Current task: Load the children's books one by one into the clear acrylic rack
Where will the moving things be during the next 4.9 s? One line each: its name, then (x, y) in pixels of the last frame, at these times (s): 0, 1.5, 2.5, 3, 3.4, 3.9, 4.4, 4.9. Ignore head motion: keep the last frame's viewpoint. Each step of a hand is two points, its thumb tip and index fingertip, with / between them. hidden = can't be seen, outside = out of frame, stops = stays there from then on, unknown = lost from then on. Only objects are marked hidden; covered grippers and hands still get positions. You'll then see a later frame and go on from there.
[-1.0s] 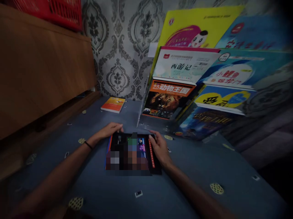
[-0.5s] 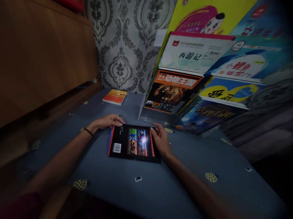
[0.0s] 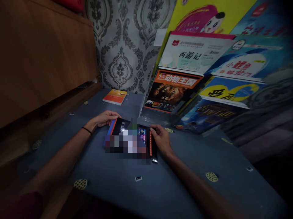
thin blue booklet: (110, 131) (110, 121) stops
left hand: (120, 118)/(121, 119) (135, 123)/(138, 119) (183, 71)/(189, 62) unknown
right hand: (150, 128)/(148, 127) (143, 136)/(139, 130) (142, 136)/(140, 132) (142, 135)/(139, 131) (142, 135)/(139, 132) (134, 140)/(134, 130) (146, 142)/(149, 131) (144, 152)/(141, 141)

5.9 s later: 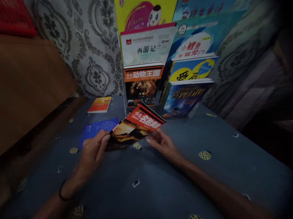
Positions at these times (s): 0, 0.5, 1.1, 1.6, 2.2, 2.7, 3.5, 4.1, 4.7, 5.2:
red and black Great Wall book: (134, 128) (139, 152) (139, 154) (138, 153) stops
left hand: (110, 133)/(109, 142) (119, 144)/(116, 153) (125, 138)/(125, 130) (127, 137)/(128, 131) (149, 159)/(157, 153) (145, 166)/(155, 163) (123, 132)/(127, 130) (123, 132)/(127, 129) (122, 132)/(127, 129) (138, 162)/(140, 144)
right hand: (146, 138)/(142, 126) (143, 139)/(140, 143) (120, 153)/(120, 135) (148, 134)/(143, 127) (150, 134)/(143, 126) (149, 135)/(142, 127) (127, 196)/(109, 190) (149, 187)/(136, 165) (138, 139)/(133, 131) (139, 137)/(133, 130)

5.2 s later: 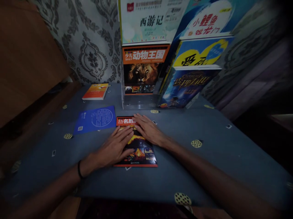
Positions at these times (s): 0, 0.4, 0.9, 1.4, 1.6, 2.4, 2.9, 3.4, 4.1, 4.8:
red and black Great Wall book: (133, 140) (133, 140) (134, 139) (138, 143) (139, 144) (133, 139) (129, 125) (133, 124) (138, 100) (143, 70)
left hand: (133, 149)/(136, 133) (128, 134)/(126, 123) (119, 121)/(115, 114) (125, 118)/(123, 119) (125, 119)/(123, 120) (117, 114)/(117, 115) (101, 106)/(108, 100) (116, 133)/(116, 125) (120, 111)/(118, 108) (124, 86)/(124, 82)
right hand: (135, 126)/(130, 119) (139, 128)/(137, 120) (142, 131)/(137, 123) (127, 130)/(124, 118) (121, 133)/(121, 119) (141, 140)/(149, 120) (149, 139)/(144, 136) (149, 133)/(148, 134) (150, 110)/(149, 111) (155, 82)/(152, 76)

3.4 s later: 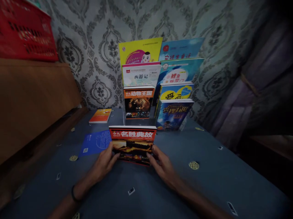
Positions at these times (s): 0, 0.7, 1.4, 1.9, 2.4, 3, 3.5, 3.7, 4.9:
red and black Great Wall book: (132, 145) (136, 124) (138, 103) (139, 111) (138, 115) stops
left hand: (118, 154)/(118, 147) (121, 133)/(120, 131) (125, 113)/(125, 110) (126, 117)/(126, 116) (125, 117)/(125, 114) (125, 117)/(126, 113) (125, 117)/(126, 112) (125, 117)/(127, 112) (109, 136)/(104, 131)
right hand: (146, 153)/(145, 154) (146, 133)/(145, 133) (148, 111)/(145, 107) (149, 115)/(145, 110) (148, 117)/(146, 114) (148, 117)/(148, 115) (149, 116)/(149, 119) (146, 115)/(145, 119) (118, 152)/(114, 146)

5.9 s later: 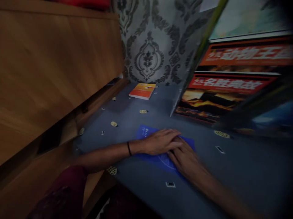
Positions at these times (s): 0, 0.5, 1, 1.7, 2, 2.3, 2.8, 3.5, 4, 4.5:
thin blue booklet: (164, 151) (158, 148) (161, 149) (169, 153) (165, 151) (163, 150) (172, 155) (167, 153) (163, 151) (163, 151)
left hand: (181, 143)/(182, 135) (154, 141)/(154, 126) (151, 140)/(154, 125) (175, 148)/(179, 139) (153, 139)/(155, 130) (150, 137)/(151, 128) (161, 143)/(164, 135) (146, 149)/(152, 142) (137, 136)/(144, 131) (137, 136)/(144, 131)
right hand: (165, 149)/(161, 140) (166, 151)/(165, 136) (169, 146)/(175, 133) (177, 144)/(175, 133) (176, 144)/(175, 133) (152, 154)/(155, 136) (196, 155)/(185, 136) (180, 161)/(181, 140) (135, 158)/(133, 144) (151, 182)/(147, 158)

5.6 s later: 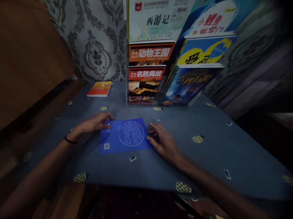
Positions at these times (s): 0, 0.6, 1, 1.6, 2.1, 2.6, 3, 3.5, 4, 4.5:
thin blue booklet: (125, 135) (135, 126) (131, 135) (126, 135) (129, 136) (129, 134) (130, 136) (126, 140) (141, 110) (152, 67)
left hand: (112, 127)/(111, 122) (107, 128)/(112, 127) (123, 143)/(125, 141) (115, 129)/(117, 126) (130, 148)/(139, 144) (104, 148)/(110, 146) (114, 137)/(117, 135) (133, 128)/(127, 124) (131, 97)/(126, 104) (129, 71)/(129, 78)
right hand: (148, 136)/(145, 123) (158, 127)/(148, 125) (148, 138)/(138, 136) (134, 136)/(133, 124) (142, 137)/(141, 124) (129, 156)/(122, 145) (153, 165)/(141, 157) (153, 160)/(145, 155) (154, 121)/(152, 119) (163, 74)/(162, 76)

